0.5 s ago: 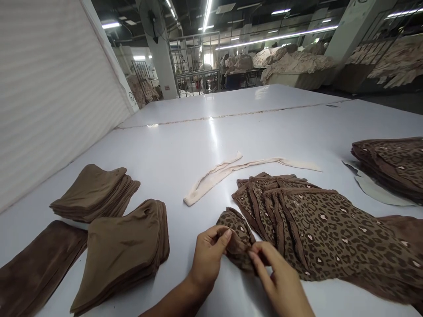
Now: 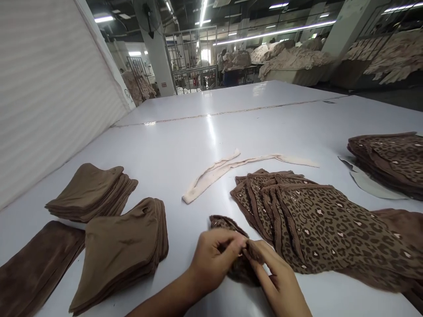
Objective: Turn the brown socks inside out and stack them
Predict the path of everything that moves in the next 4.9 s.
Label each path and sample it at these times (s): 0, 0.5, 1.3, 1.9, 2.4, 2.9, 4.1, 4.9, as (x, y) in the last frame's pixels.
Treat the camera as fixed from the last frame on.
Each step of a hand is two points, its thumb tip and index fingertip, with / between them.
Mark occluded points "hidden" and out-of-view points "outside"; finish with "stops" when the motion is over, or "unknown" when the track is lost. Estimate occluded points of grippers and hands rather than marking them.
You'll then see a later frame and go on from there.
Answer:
brown sock with leopard-print side: (241, 255) (278, 275) (278, 261) (281, 269) (279, 244) (278, 240) (270, 256) (274, 255)
left hand: (241, 236)/(248, 235) (258, 271)/(241, 287) (269, 285)/(249, 291) (264, 248)/(260, 247) (255, 244)/(239, 261) (272, 272)/(265, 259) (258, 252)/(249, 259) (261, 291)/(258, 301)
right hand: (250, 257)/(241, 243) (283, 229)/(275, 226) (285, 232)/(280, 228) (294, 245)/(280, 246) (280, 239)/(277, 244) (282, 231)/(279, 249) (276, 241)/(277, 243) (284, 219)/(294, 239)

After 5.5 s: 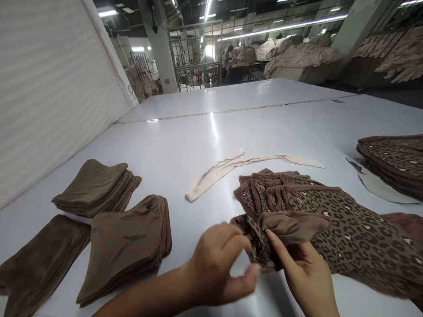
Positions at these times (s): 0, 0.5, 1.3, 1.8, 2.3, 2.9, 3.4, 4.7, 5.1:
brown sock with leopard-print side: (274, 234) (292, 251) (324, 247) (292, 237) (296, 252) (302, 245) (293, 248) (292, 235) (291, 253)
left hand: (251, 258)/(252, 250) (249, 242)/(238, 255) (257, 261)/(245, 266) (267, 243)/(258, 249) (276, 278)/(253, 284) (290, 263)/(280, 251) (278, 269)/(269, 275) (258, 246)/(260, 249) (261, 240)/(254, 252)
right hand: (267, 238)/(266, 230) (297, 241)/(294, 232) (342, 240)/(343, 236) (297, 241)/(291, 234) (317, 232)/(313, 234) (318, 224)/(305, 213) (312, 218)/(297, 224) (303, 230)/(301, 257) (291, 247)/(292, 288)

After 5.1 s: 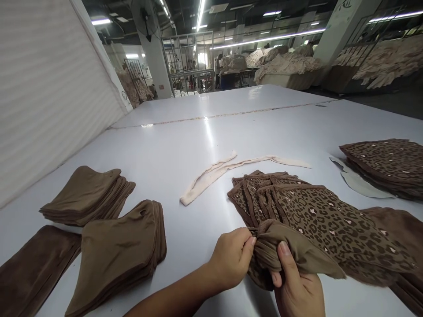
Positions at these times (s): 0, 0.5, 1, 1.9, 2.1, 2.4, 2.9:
brown sock with leopard-print side: (278, 248) (276, 245) (259, 229) (252, 261) (260, 260) (254, 266) (241, 260)
left hand: (251, 239)/(245, 251) (245, 236)/(238, 251) (232, 222)/(226, 233) (238, 241)/(245, 241) (243, 248)/(239, 254) (242, 251)/(238, 249) (239, 238)/(236, 241)
right hand: (277, 243)/(279, 282) (307, 231)/(303, 255) (265, 272)/(264, 246) (257, 269)/(252, 272) (270, 258)/(260, 245) (260, 265)/(253, 240) (259, 244)/(259, 234)

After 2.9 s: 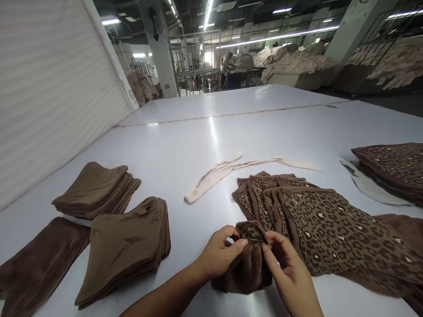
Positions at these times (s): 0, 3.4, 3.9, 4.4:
brown sock with leopard-print side: (246, 261) hidden (251, 231) (256, 231)

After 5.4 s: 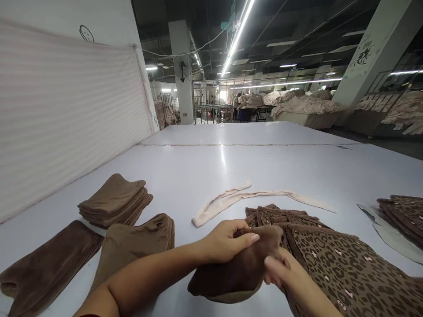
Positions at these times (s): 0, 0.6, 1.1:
brown sock with leopard-print side: (238, 269) (260, 264) (270, 259)
left hand: (258, 236)/(250, 243) (253, 230)/(250, 234) (253, 207)/(248, 219)
right hand: (260, 254)/(266, 269) (274, 266)/(271, 278) (275, 256)/(292, 279)

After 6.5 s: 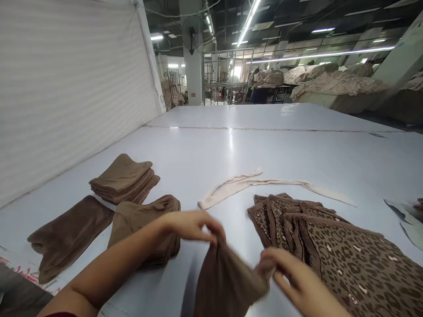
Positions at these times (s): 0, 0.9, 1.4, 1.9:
brown sock with leopard-print side: (226, 282) (256, 246) (281, 267) (259, 261)
left hand: (223, 191)/(226, 183) (243, 219)/(244, 221) (240, 233)/(239, 234) (266, 254)/(268, 242)

